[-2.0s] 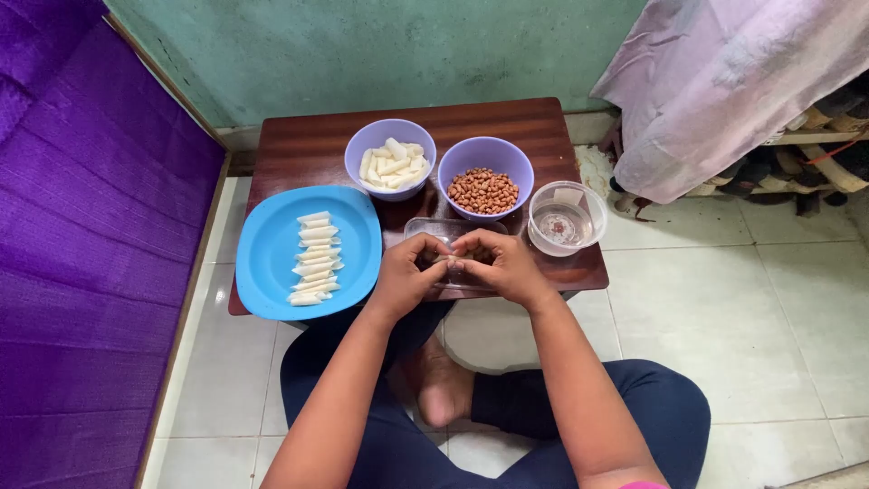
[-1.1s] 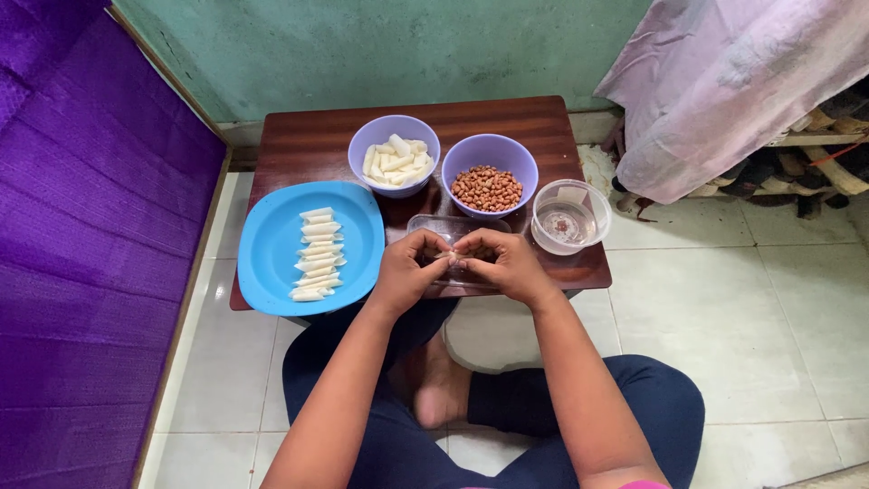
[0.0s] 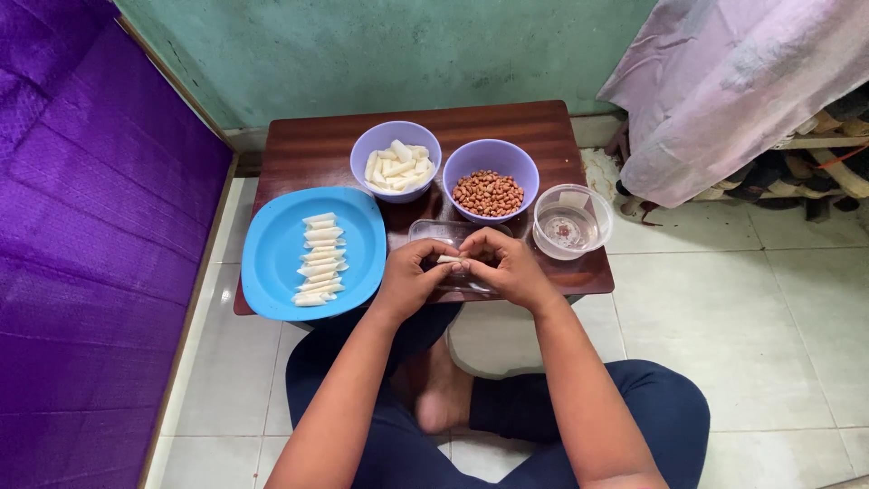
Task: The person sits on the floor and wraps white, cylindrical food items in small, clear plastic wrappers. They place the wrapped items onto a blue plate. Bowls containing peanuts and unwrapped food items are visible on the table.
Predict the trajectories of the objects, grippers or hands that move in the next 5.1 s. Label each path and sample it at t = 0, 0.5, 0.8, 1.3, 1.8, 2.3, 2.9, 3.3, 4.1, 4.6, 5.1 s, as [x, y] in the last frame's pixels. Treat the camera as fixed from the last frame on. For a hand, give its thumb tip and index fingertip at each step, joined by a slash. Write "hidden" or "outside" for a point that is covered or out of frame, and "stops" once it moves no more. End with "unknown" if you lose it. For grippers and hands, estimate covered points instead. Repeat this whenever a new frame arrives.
white cylindrical food piece: [448, 259] [456, 262] [455, 262] [453, 261] [453, 261] [456, 259] [456, 258] [455, 258] [458, 256] [463, 262] [467, 265]

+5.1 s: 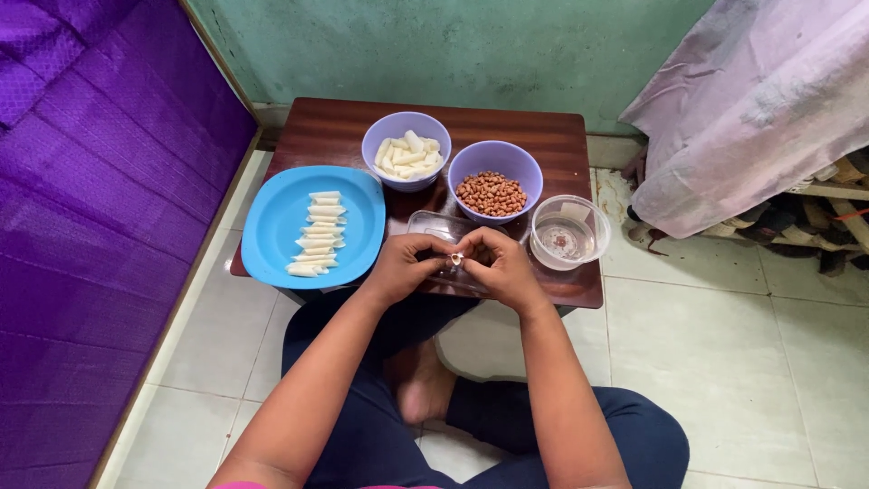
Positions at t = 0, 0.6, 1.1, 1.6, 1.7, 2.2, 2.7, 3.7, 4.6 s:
right hand: [459, 265]/[459, 254] [453, 271]/[454, 263] [465, 268]/[467, 251] [474, 256]/[469, 258] [475, 252]/[472, 255] [465, 276]/[469, 262] [458, 275]/[459, 264] [456, 280]/[460, 269] [460, 272]/[459, 258]

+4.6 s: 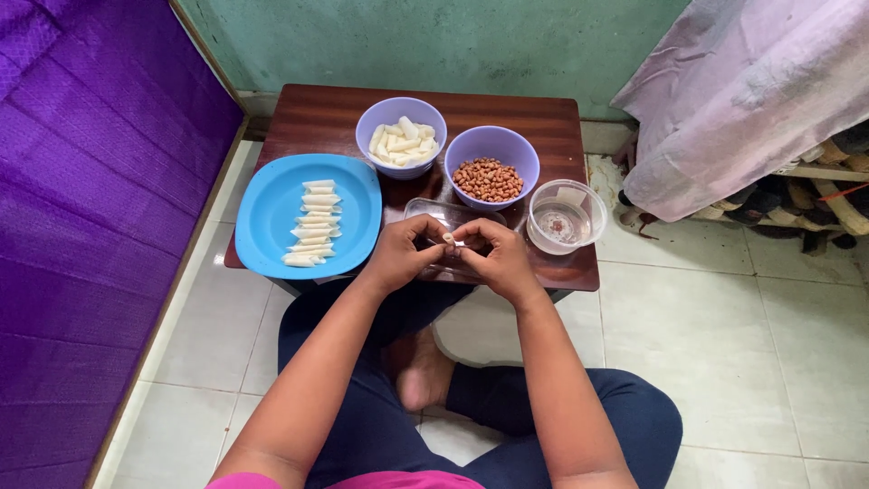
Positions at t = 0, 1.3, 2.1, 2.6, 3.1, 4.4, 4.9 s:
white cylindrical food piece: [448, 239] [447, 242] [443, 248] [455, 246] [451, 251] [450, 258] [452, 259]

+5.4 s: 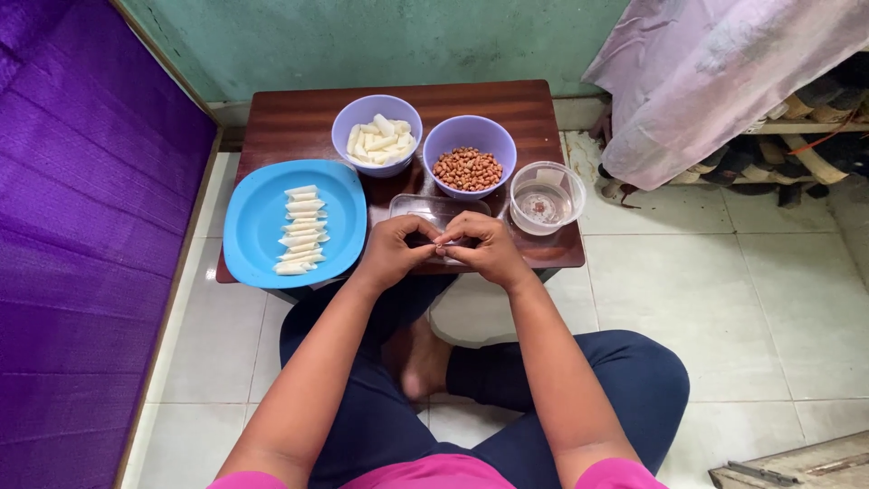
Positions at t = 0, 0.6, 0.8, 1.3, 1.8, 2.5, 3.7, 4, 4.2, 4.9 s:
white cylindrical food piece: [440, 250] [441, 242] [442, 241] [443, 243] [442, 238] [432, 233] [441, 246] stops
small clear plastic wrapper: [441, 253] [442, 248] [442, 248] [447, 242] [450, 235] [445, 235] [441, 250] stops
right hand: [440, 252]/[439, 244] [444, 248]/[442, 244] [443, 249]/[441, 245] [439, 251]/[437, 240] [453, 241]/[453, 228] [444, 241]/[445, 232] [440, 253]/[441, 240] [441, 253]/[442, 246] [445, 252]/[448, 245] [439, 252]/[440, 241]

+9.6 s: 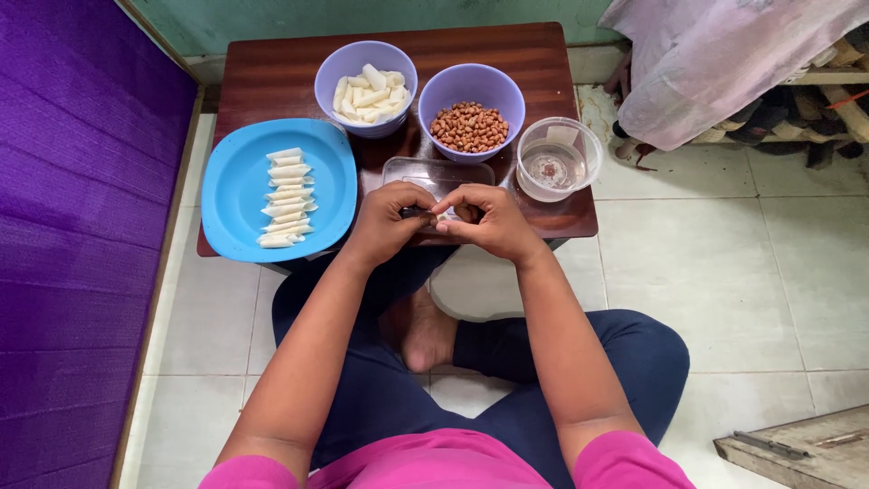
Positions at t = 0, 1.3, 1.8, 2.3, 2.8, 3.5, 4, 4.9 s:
white cylindrical food piece: [444, 216] [442, 213] [442, 207] [437, 205] [436, 205] [436, 209] [434, 210] [433, 202]

